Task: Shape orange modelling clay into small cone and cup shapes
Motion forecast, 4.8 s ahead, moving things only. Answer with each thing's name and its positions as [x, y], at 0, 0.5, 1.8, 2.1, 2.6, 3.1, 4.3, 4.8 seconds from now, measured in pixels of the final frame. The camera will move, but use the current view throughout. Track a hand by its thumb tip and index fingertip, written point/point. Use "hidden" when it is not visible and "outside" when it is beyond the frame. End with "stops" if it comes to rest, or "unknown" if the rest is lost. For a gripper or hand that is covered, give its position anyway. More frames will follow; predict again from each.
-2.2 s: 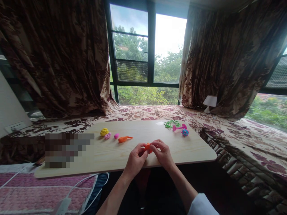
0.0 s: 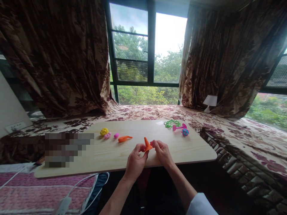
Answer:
orange clay cone with flared base: [148, 146] [151, 151] [150, 152] stops
left hand: [148, 151]/[147, 148] [144, 153]/[147, 148] [141, 150]/[144, 148] stops
right hand: [155, 142]/[150, 143] [155, 148]/[152, 147] [152, 152]/[149, 152] [151, 153]/[149, 150] [147, 149]/[150, 149] [148, 151]/[151, 151] [149, 150]/[151, 149] [150, 153]/[149, 152]

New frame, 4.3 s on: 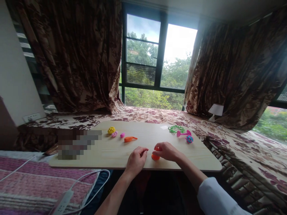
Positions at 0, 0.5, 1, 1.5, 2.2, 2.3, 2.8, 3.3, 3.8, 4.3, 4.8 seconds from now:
orange clay cone with flared base: [156, 155] [155, 156] [156, 155] [155, 155] [156, 147] [157, 145] [154, 146] stops
left hand: [146, 151]/[149, 150] [146, 151]/[149, 151] [146, 151]/[149, 151] [146, 151]/[149, 151] [149, 147]/[152, 144] [151, 147]/[154, 142] [153, 150]/[154, 144] [153, 150]/[153, 142] [151, 148]/[153, 143] [152, 149]/[154, 145] [154, 152]/[153, 145]
right hand: [154, 152]/[156, 152] [155, 155]/[154, 154] [156, 149]/[158, 156] [156, 154]/[157, 154] [156, 146]/[156, 151] [157, 143]/[156, 150] [157, 143]/[157, 152] stops

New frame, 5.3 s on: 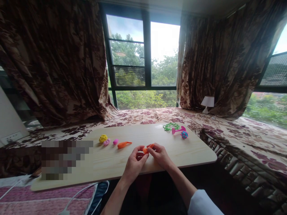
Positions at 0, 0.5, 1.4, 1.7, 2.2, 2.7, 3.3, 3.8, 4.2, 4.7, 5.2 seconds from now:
left hand: [147, 154]/[145, 147] [146, 154]/[145, 146] [145, 152]/[147, 145] [145, 152]/[147, 145] [144, 148]/[146, 142] [147, 150]/[146, 143] [142, 149]/[146, 145] [140, 148]/[145, 143] [140, 147]/[146, 142] [138, 146]/[146, 142] [136, 143]/[144, 139]

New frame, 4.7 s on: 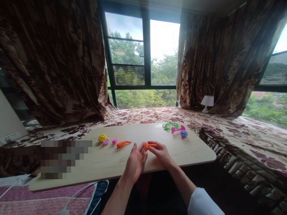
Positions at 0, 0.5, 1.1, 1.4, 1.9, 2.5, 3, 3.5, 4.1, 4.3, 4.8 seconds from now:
orange clay cone with flared base: [149, 146] [146, 149] [144, 151] [145, 152] [144, 152] [144, 153] [143, 154] [147, 150] [147, 152] stops
left hand: [137, 145]/[146, 142] [136, 142]/[143, 139] [138, 142]/[145, 139] [145, 146]/[144, 139] [144, 146]/[144, 140] [137, 143]/[145, 140] [135, 143]/[145, 139] [132, 146]/[135, 142] [146, 149]/[146, 145] stops
right hand: [150, 148]/[148, 143] [149, 150]/[148, 145] [146, 152]/[145, 149] [147, 151]/[145, 149] [151, 146]/[146, 152] [146, 154]/[144, 150] [145, 155]/[143, 153] [147, 151]/[146, 146] [151, 144]/[145, 141] [153, 146]/[144, 144] [154, 147]/[144, 145]

